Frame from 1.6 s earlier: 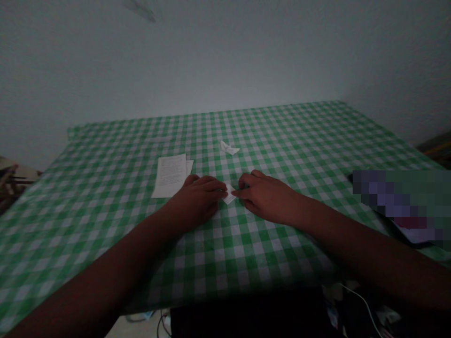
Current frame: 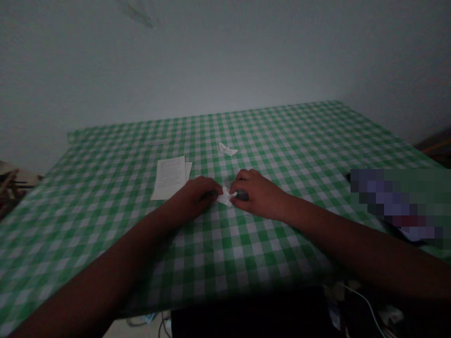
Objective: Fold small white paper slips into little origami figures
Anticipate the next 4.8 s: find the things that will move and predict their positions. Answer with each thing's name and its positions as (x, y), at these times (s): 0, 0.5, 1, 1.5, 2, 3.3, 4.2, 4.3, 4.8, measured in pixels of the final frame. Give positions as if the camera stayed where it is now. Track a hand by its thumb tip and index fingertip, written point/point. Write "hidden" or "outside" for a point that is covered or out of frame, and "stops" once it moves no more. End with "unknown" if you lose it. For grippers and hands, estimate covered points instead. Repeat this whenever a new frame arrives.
small folded white paper slip: (226, 197) (224, 198) (226, 208) (227, 206) (229, 204) (233, 203) stops
left hand: (213, 196)/(222, 196) (218, 194)/(219, 193) (220, 201)/(228, 198) (229, 216)/(229, 194) (229, 216)/(228, 183) (225, 210)/(231, 208) (231, 212)/(236, 212) stops
right hand: (232, 201)/(229, 196) (232, 203)/(231, 207) (234, 210)/(231, 211) (232, 207)/(233, 203) (227, 197)/(236, 195) (238, 192)/(236, 196) (239, 198)/(241, 200) (239, 197)/(240, 198) (245, 207)/(242, 206)

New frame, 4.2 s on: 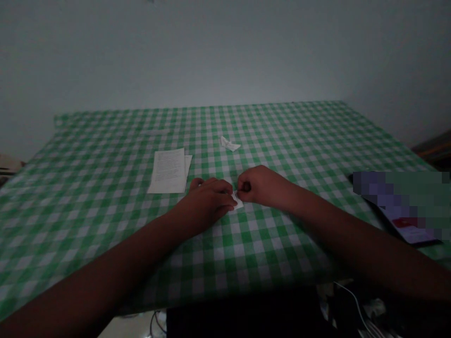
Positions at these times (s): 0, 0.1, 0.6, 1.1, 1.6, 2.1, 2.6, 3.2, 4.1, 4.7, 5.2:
left hand: (231, 208)/(237, 209) (231, 208)/(237, 208) (230, 208)/(235, 208) (230, 209)/(237, 207) (218, 203)/(234, 201) (219, 210)/(233, 208) (222, 212)/(239, 206) (228, 216)/(232, 216) (211, 204)/(235, 201) (230, 216)/(229, 211) (228, 205)/(231, 200)
right hand: (240, 195)/(241, 197) (240, 194)/(241, 194) (246, 204)/(243, 203) (241, 196)/(242, 197) (243, 184)/(239, 185) (246, 197)/(243, 199) (243, 206)/(245, 204) (241, 187)/(244, 188) (243, 189)/(244, 191) (246, 204)/(239, 198) (235, 201)/(236, 203)

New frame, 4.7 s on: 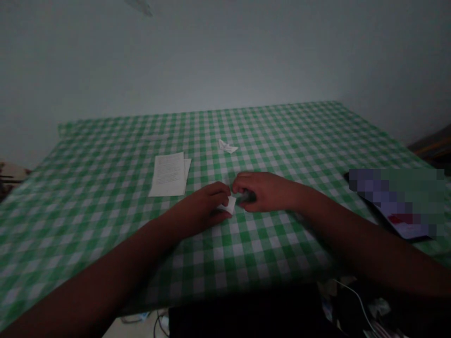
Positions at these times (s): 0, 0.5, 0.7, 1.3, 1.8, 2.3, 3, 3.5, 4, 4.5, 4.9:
small folded white paper slip: (230, 205) (229, 205) (229, 204) (225, 191) (227, 193) (227, 192) (230, 196) stops
left hand: (229, 217)/(228, 212) (226, 206)/(229, 202) (224, 204)/(223, 205) (220, 192)/(219, 194) (220, 195)/(218, 189) (221, 194)/(219, 191) (221, 196)/(222, 194) (222, 196)/(222, 194) (222, 200)/(224, 191) (221, 192)/(220, 187) (223, 195)/(224, 193)
right hand: (244, 205)/(237, 199) (233, 202)/(235, 205) (233, 203)/(237, 205) (231, 193)/(231, 194) (231, 191)/(232, 191) (232, 190)/(233, 187) (231, 188)/(230, 191) (232, 187)/(230, 191) (231, 191)/(230, 194) (229, 193)/(227, 191) (227, 196)/(231, 198)

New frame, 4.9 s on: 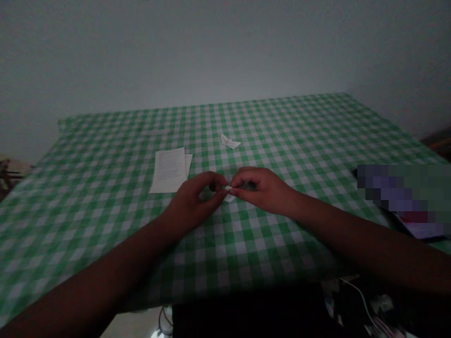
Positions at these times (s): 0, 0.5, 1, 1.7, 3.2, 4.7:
left hand: (225, 191)/(226, 189) (225, 190)/(224, 196) (225, 192)/(225, 197) (221, 189)/(220, 191) (222, 197)/(219, 198) (222, 200)/(224, 196)
right hand: (230, 193)/(233, 195) (228, 194)/(232, 197) (228, 196)/(232, 200) (243, 197)/(228, 196) (232, 192)/(234, 194) (231, 205)/(231, 194)

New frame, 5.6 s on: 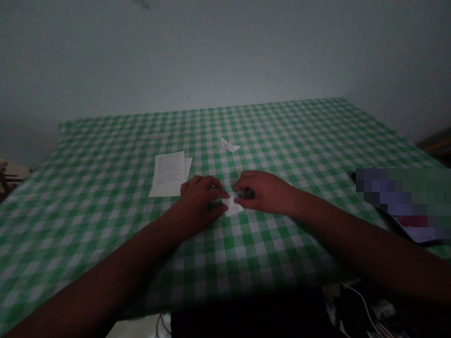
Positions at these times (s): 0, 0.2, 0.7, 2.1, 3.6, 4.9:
right hand: (238, 201)/(236, 195) (236, 200)/(236, 196) (233, 199)/(235, 195) (241, 188)/(240, 188) (244, 187)/(245, 189) (234, 200)/(235, 203)

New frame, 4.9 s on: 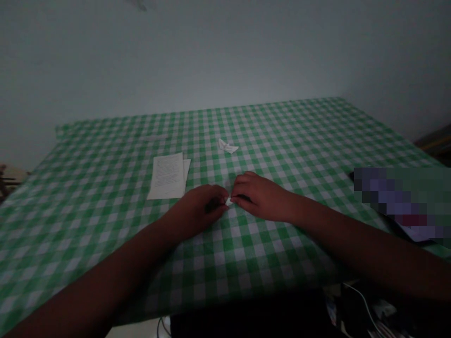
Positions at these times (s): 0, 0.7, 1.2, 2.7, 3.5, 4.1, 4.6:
left hand: (225, 207)/(226, 202) (225, 201)/(228, 192) (216, 202)/(226, 186) (219, 202)/(225, 197) (222, 200)/(226, 198) (228, 202)/(227, 199) (226, 202)/(226, 199)
right hand: (233, 200)/(234, 203) (233, 202)/(227, 203) (234, 222)/(226, 204) (231, 207)/(225, 208) (232, 207)/(229, 204) (231, 201)/(230, 201) (234, 207)/(230, 199)

